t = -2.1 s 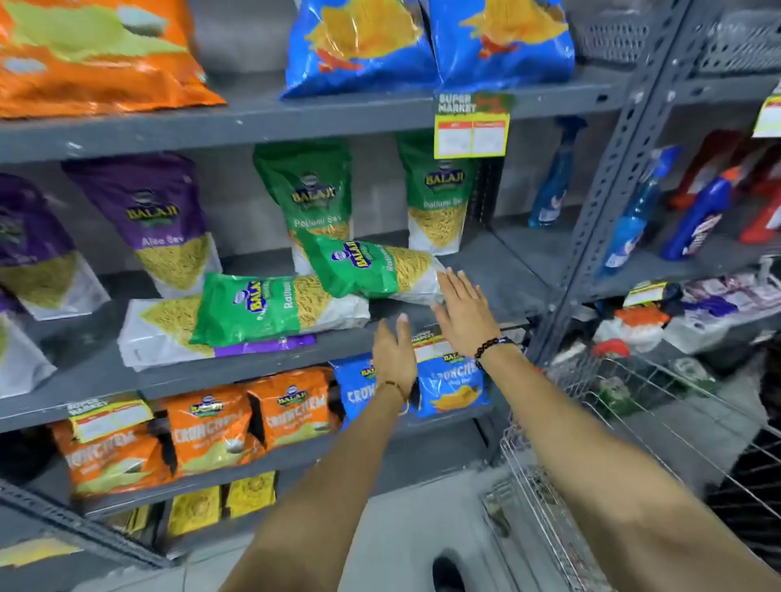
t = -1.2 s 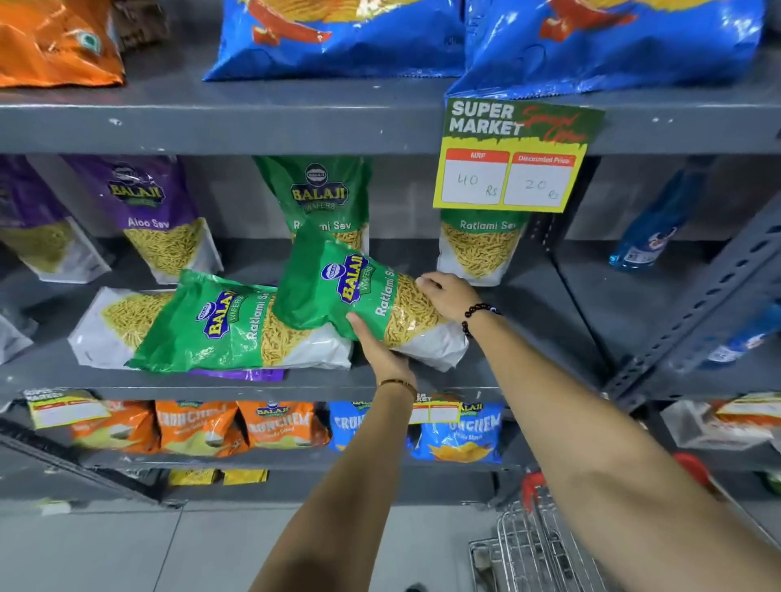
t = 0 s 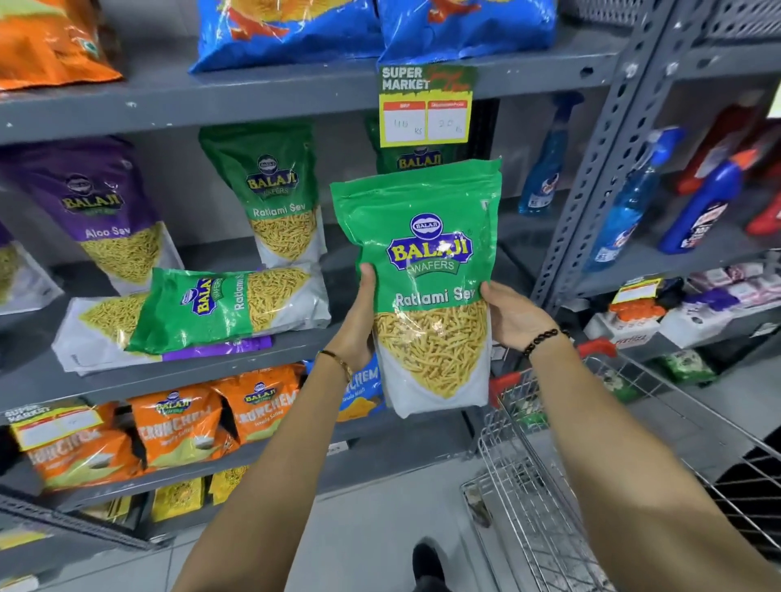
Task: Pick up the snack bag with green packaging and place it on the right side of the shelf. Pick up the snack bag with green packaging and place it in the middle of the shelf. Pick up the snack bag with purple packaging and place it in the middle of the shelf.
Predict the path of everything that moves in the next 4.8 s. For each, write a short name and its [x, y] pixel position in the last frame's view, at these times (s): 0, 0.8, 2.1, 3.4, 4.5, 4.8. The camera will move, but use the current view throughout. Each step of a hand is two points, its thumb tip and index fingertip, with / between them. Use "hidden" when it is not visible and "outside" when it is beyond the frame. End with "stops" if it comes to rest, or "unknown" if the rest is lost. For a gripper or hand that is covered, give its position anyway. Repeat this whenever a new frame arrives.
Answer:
green Balaji Ratlami Sev bag: [427, 287] [448, 218] [448, 226] stops
green Balaji Ratlami Sev bag: [229, 306] [229, 306] [230, 301] [226, 286] [308, 231] [309, 230]
purple Balaji Aloo Sev bag: [122, 334] [122, 334] [122, 334] [122, 334] [122, 334] [148, 317]
left hand: [374, 264]/[407, 272] [414, 205]/[427, 208] [234, 318]/[257, 323] [180, 295]/[217, 302] [258, 259]/[260, 249] [157, 276]/[149, 283]
right hand: [474, 285]/[454, 285] [481, 211]/[475, 207] [271, 259]/[284, 262] [307, 314]/[292, 307] [353, 258]/[347, 249] [346, 284]/[357, 284]

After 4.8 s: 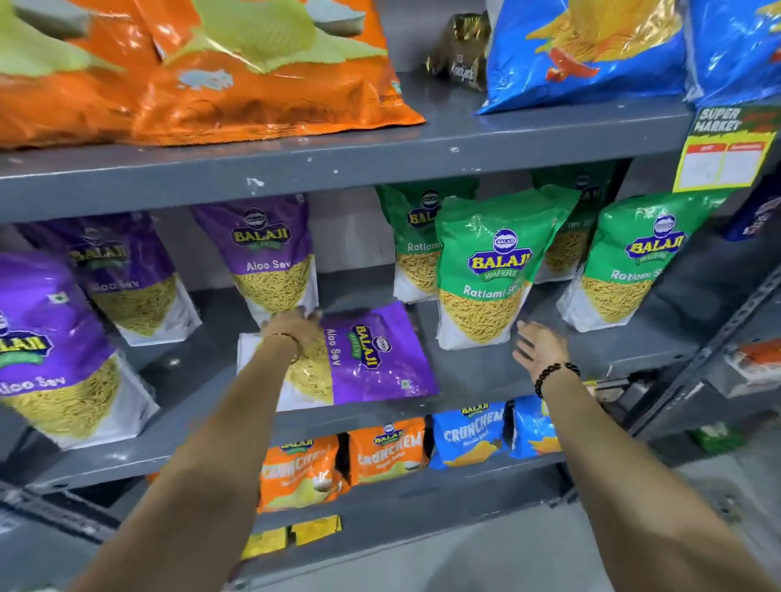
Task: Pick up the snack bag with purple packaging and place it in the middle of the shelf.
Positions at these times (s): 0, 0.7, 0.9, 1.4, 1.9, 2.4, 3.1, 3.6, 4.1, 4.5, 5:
purple Balaji Aloo Sev bag: [338, 359] [302, 391] [297, 392] [237, 374] [189, 377] [237, 319] [252, 318] stops
left hand: [318, 311]/[301, 316] [306, 364]/[297, 364] [301, 365]/[282, 360] [272, 407]/[276, 398] [247, 413]/[268, 378] [259, 366]/[256, 340] [261, 402]/[246, 383] [259, 403]/[240, 384] stops
right hand: [516, 324]/[518, 323] [372, 392]/[378, 407] [360, 389]/[374, 408] [345, 351]/[344, 350] [327, 353]/[332, 338] [325, 316]/[320, 316] [300, 395]/[315, 361] stops

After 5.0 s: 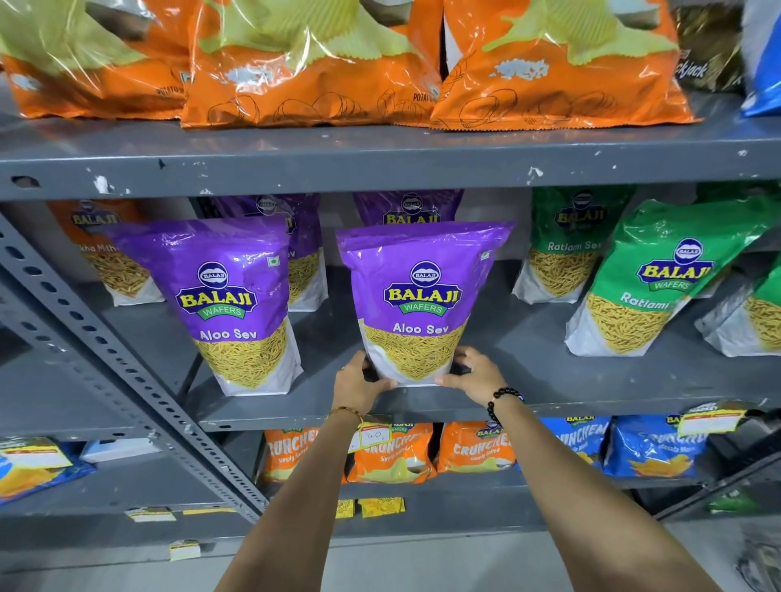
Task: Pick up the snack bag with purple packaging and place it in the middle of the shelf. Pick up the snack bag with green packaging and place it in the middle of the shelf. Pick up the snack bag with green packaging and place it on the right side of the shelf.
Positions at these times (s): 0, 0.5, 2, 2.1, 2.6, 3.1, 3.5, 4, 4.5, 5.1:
green Balaji Ratlami Sev bag: [754, 312] [754, 312] [754, 312] [754, 312] [754, 312] [754, 312] [754, 312] [754, 312] [754, 312] outside
green Balaji Ratlami Sev bag: [659, 278] [659, 278] [635, 286] [637, 287] [641, 294] stops
purple Balaji Aloo Sev bag: [420, 303] [401, 306] stops
left hand: [398, 381]/[376, 361] [409, 412]/[386, 385] [579, 360]/[557, 350] [578, 362]/[556, 352] [584, 367]/[559, 353] [583, 367]/[558, 352] [578, 377]/[542, 350] [648, 403]/[619, 380] [750, 363]/[689, 337] [753, 362]/[710, 340]
right hand: [433, 379]/[447, 352] [477, 406]/[495, 364] [615, 357]/[618, 338] [615, 359]/[619, 343] [621, 365]/[622, 346] [619, 370]/[618, 353] [628, 380]/[631, 348] [730, 392]/[745, 372] outside outside/[772, 324]

